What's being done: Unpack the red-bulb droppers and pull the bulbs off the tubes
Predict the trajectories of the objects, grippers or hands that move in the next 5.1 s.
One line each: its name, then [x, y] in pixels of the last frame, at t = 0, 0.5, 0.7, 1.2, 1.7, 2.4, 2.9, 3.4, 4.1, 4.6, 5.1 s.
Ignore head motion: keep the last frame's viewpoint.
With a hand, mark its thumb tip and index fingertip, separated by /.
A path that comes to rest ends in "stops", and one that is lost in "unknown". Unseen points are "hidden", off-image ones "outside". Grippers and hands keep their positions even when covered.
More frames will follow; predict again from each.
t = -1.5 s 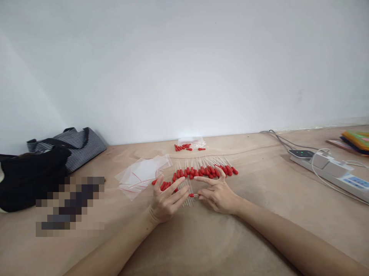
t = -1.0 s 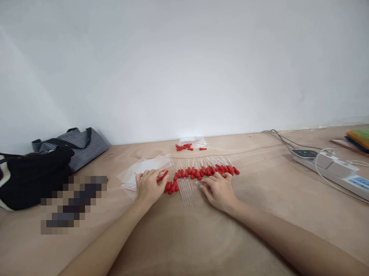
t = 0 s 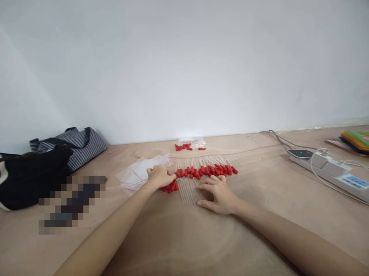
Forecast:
red rubber bulb: [175, 177] [175, 178] [175, 179] [189, 194] [192, 194] [191, 196] [159, 176] [157, 178] hidden hidden hidden
clear dropper tube: [176, 164] [169, 162] [179, 165] [197, 193] [198, 195] [200, 197] [202, 181] [198, 187] [201, 196] [195, 191] hidden
red rubber bulb: [178, 173] [178, 173] [178, 173] [178, 173] [178, 173] [178, 173] [178, 173] [178, 173] [178, 173] [179, 173] [182, 185]
clear dropper tube: hidden hidden hidden hidden hidden [178, 163] [178, 163] [178, 163] [178, 163] [180, 163] [191, 184]
left hand: [175, 175]/[172, 180] [168, 169]/[166, 178] [172, 182]/[171, 186] [185, 195]/[185, 196] [187, 191]/[193, 189] [185, 190]/[191, 191] [163, 175]/[161, 172] [165, 174]/[160, 177] [171, 174]/[171, 178] [178, 166]/[173, 172] [177, 186]/[178, 187]
right hand: [198, 203]/[198, 192] [197, 200]/[194, 191] [203, 189]/[198, 183] [200, 189]/[193, 190] [201, 192]/[194, 193] [199, 196]/[201, 201] [205, 183]/[200, 181] [198, 185]/[198, 183] [209, 214]/[199, 193] [198, 196]/[199, 191] [199, 186]/[191, 181]

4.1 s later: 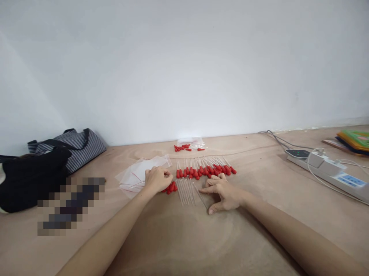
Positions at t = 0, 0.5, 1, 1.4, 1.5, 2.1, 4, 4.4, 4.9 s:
clear dropper tube: [201, 196] [194, 192] hidden hidden hidden hidden hidden hidden hidden
red rubber bulb: [178, 174] [178, 174] [181, 186] [188, 193] [188, 194] [188, 196] hidden hidden hidden
clear dropper tube: [178, 164] [179, 163] [190, 185] [195, 193] [195, 193] [197, 196] [196, 192] hidden hidden
red rubber bulb: [181, 174] [181, 174] [181, 174] [181, 174] [181, 174] [181, 174] hidden [181, 188] [188, 194]
clear dropper tube: hidden hidden [182, 164] [182, 164] [182, 164] [182, 164] [178, 164] [191, 183] [195, 193]
left hand: [170, 174]/[171, 179] [178, 167]/[173, 173] [176, 186]/[177, 187] [186, 192]/[188, 190] [186, 192]/[188, 192] [183, 196]/[189, 196] [179, 166]/[175, 172] [181, 187]/[179, 190] [186, 193]/[189, 190]
right hand: [208, 215]/[198, 193] [197, 196]/[198, 192] [198, 187]/[190, 182] [200, 191]/[190, 190] [200, 192]/[192, 192] [198, 195]/[198, 200] [205, 184]/[201, 183] [202, 189]/[194, 184] [199, 193]/[192, 193]

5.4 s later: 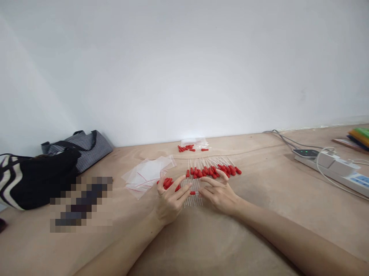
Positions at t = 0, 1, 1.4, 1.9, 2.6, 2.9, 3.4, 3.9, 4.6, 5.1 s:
red rubber bulb: [193, 193] [158, 174] [156, 179] [159, 186] hidden hidden hidden hidden hidden hidden
clear dropper tube: [200, 192] [207, 183] [206, 187] [204, 191] [203, 193] hidden hidden hidden hidden hidden
red rubber bulb: hidden [192, 172] [192, 172] [192, 172] [194, 170] [199, 171] [192, 191] [195, 191] [165, 171] hidden
clear dropper tube: hidden hidden hidden [191, 163] [197, 162] [199, 162] [200, 188] [202, 191] [211, 182] [206, 189]
left hand: [186, 192]/[193, 194] [158, 175]/[162, 172] [156, 181]/[155, 177] [159, 181]/[154, 189] [202, 171]/[195, 177] [201, 171]/[196, 178] [189, 194]/[186, 194] [188, 190]/[194, 192] [165, 172]/[166, 170] [179, 172]/[175, 174]
right hand: [201, 191]/[203, 196] [208, 182]/[209, 187] [213, 188]/[208, 185] [209, 190]/[204, 185] [209, 182]/[204, 183] [214, 175]/[211, 177] [202, 192]/[195, 190] [204, 189]/[199, 194] [211, 179]/[212, 184] [210, 184]/[208, 182]

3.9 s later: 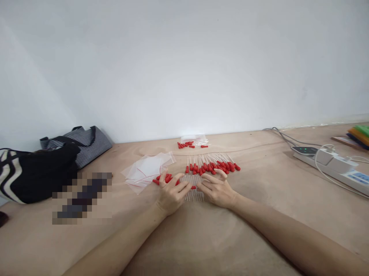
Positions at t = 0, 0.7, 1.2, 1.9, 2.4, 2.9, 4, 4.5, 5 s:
red rubber bulb: [194, 187] [164, 167] hidden hidden hidden hidden hidden hidden hidden
clear dropper tube: [201, 187] [209, 178] [205, 185] [204, 188] hidden hidden hidden hidden hidden
red rubber bulb: [187, 169] [187, 169] [187, 169] [190, 178] [191, 185] [193, 185] [167, 167] hidden hidden
clear dropper tube: [187, 159] [187, 159] [187, 159] [183, 156] [198, 183] [200, 185] [211, 175] [206, 185] [206, 188]
left hand: [187, 186]/[193, 188] [164, 168]/[165, 166] [178, 168]/[174, 171] [185, 163]/[180, 169] [190, 186]/[191, 186] [189, 184]/[194, 185] [167, 167]/[169, 167] [176, 166]/[170, 169] [192, 163]/[187, 168]
right hand: [203, 185]/[198, 190] [210, 175]/[211, 181] [209, 180]/[207, 179] [207, 177]/[207, 179] [203, 182]/[193, 181] [204, 183]/[197, 186] [212, 174]/[212, 179] [212, 179]/[212, 183] [211, 182]/[208, 183]

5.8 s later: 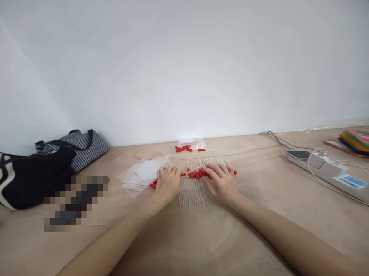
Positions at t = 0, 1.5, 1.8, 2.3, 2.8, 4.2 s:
red rubber bulb: [183, 175] [190, 189] [163, 168] hidden hidden hidden
clear dropper tube: [194, 170] [199, 188] [209, 177] [207, 188] [207, 193] hidden
red rubber bulb: hidden [189, 171] [189, 171] [189, 171] [189, 171] [190, 191]
clear dropper tube: hidden hidden [189, 163] [189, 163] [189, 163] [197, 191]
left hand: [183, 175]/[181, 176] [178, 187]/[190, 189] [161, 170]/[164, 169] [170, 170]/[166, 173] [188, 167]/[183, 173] [187, 191]/[192, 189]
right hand: [205, 179]/[201, 172] [201, 188]/[201, 194] [211, 176]/[211, 181] [212, 184]/[211, 187] [203, 185]/[205, 187] [199, 191]/[194, 191]

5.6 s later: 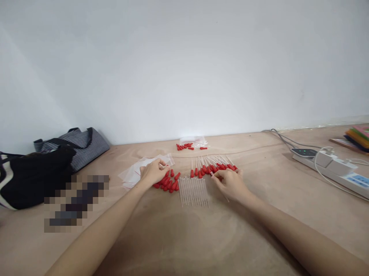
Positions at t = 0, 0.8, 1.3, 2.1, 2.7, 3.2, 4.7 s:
clear dropper tube: [220, 186] [210, 189] [211, 192] hidden hidden hidden hidden
red rubber bulb: [192, 174] [193, 172] [184, 167] [192, 190] [177, 176] [157, 167] hidden
clear dropper tube: [192, 163] [193, 162] [191, 161] [200, 191] [209, 181] [214, 187] hidden
red-bulb dropper: hidden hidden hidden [196, 172] [196, 172] [196, 172] [191, 190]
left hand: [169, 167]/[166, 167] [193, 169]/[189, 173] [184, 168]/[183, 171] [191, 187]/[188, 189] [176, 181]/[177, 182] [165, 167]/[161, 171] [187, 190]/[185, 192]
right hand: [214, 177]/[214, 182] [209, 180]/[208, 177] [210, 176]/[206, 170] [206, 187]/[200, 191] [209, 180]/[209, 185] [218, 179]/[219, 187] [200, 191]/[196, 186]

